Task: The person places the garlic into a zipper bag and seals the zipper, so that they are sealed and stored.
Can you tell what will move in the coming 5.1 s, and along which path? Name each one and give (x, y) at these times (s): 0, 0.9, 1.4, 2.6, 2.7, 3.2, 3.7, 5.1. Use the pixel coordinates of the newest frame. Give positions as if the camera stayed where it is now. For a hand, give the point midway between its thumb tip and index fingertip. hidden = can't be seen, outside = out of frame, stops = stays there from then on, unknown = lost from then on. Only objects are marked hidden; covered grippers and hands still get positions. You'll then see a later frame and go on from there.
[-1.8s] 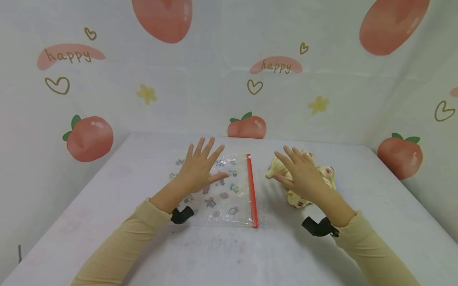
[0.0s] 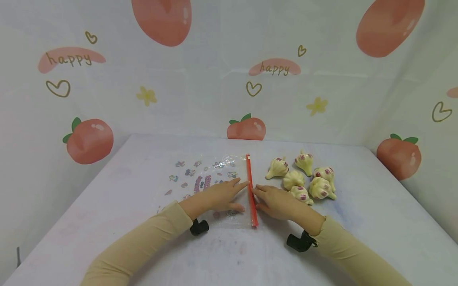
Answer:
left hand: (246, 197) (242, 201) (240, 193) (226, 179) (227, 179) stops
right hand: (252, 200) (246, 203) (248, 201) (250, 203) (251, 202) (250, 199) (255, 188) (300, 192)

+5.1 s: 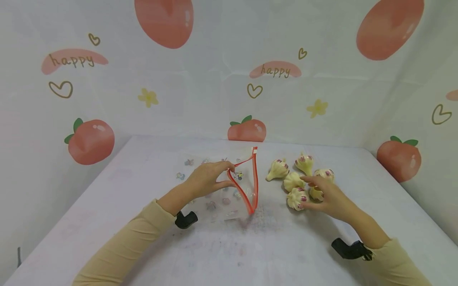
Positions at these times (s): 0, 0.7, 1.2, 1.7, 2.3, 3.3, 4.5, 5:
garlic bulb with purple streaks: (297, 199) (298, 199) (297, 198) (298, 193) (294, 185) (281, 177) (265, 179) (261, 180)
right hand: (300, 193) (296, 198) (296, 197) (298, 193) (296, 188) (283, 181) (263, 181) (259, 182)

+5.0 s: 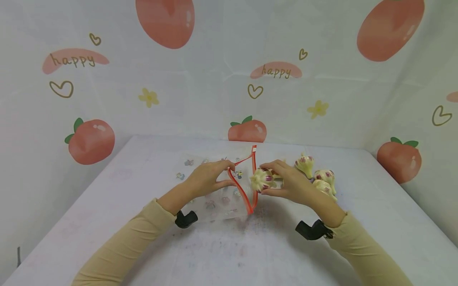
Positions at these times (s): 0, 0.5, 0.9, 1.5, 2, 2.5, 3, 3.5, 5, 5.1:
garlic bulb with purple streaks: (261, 180) (258, 182) (254, 184) (252, 184) (252, 185) (251, 186) (251, 187) (249, 188) (237, 185) (237, 185)
left hand: (232, 179) (233, 179) (233, 178) (233, 177) (233, 175) (232, 171) (230, 167) (231, 170) (228, 166) (228, 166)
right hand: (260, 182) (256, 184) (251, 185) (248, 186) (247, 186) (248, 187) (250, 187) (248, 185) (285, 172) (288, 173)

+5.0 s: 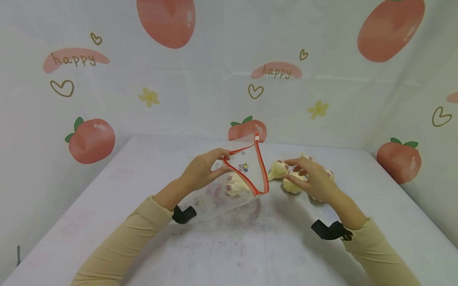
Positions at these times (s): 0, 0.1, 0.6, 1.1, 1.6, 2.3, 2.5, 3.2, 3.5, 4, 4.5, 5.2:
garlic bulb with purple streaks: (292, 184) (292, 184) (292, 184) (292, 184) (293, 183) (294, 181) (294, 181) (295, 177) (295, 175) (295, 172) (292, 170) (287, 168)
right hand: (285, 172) (288, 173) (294, 177) (293, 181) (293, 184) (296, 180) (297, 180) (298, 176) (300, 174) (300, 171) (298, 168) (295, 166)

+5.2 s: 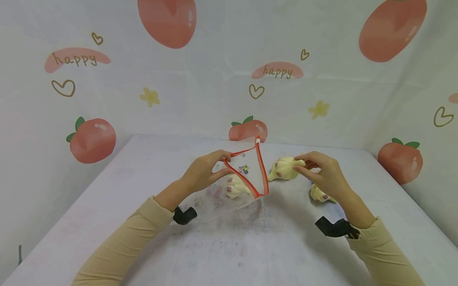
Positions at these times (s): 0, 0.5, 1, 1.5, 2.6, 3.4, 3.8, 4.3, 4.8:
garlic bulb with purple streaks: (287, 168) (283, 168) (277, 169) (271, 171) (260, 177) (253, 180) (251, 182) (249, 184) (247, 186)
right hand: (295, 166) (291, 166) (284, 167) (278, 169) (266, 175) (260, 180) (257, 181) stops

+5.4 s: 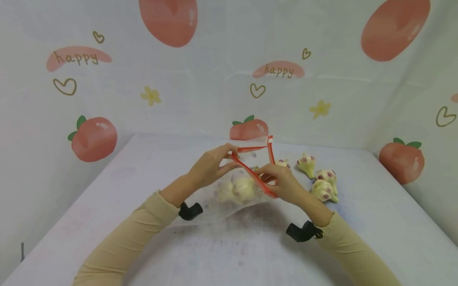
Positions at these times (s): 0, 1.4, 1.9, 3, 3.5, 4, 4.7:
clear printed zipper bag with red zip: (226, 187) (224, 179) (218, 171) (220, 178) (220, 180) stops
garlic bulb with purple streaks: (224, 191) (216, 187) (211, 181) (208, 188) (208, 190) stops
garlic bulb with purple streaks: (244, 188) (234, 183) (230, 174) (227, 181) (226, 183) (226, 186) (225, 188)
left hand: (236, 163) (228, 154) (221, 143) (224, 149) (226, 151) (226, 153) (227, 155)
right hand: (254, 181) (288, 166) (305, 162) (322, 176) (324, 186) (323, 189) (323, 191)

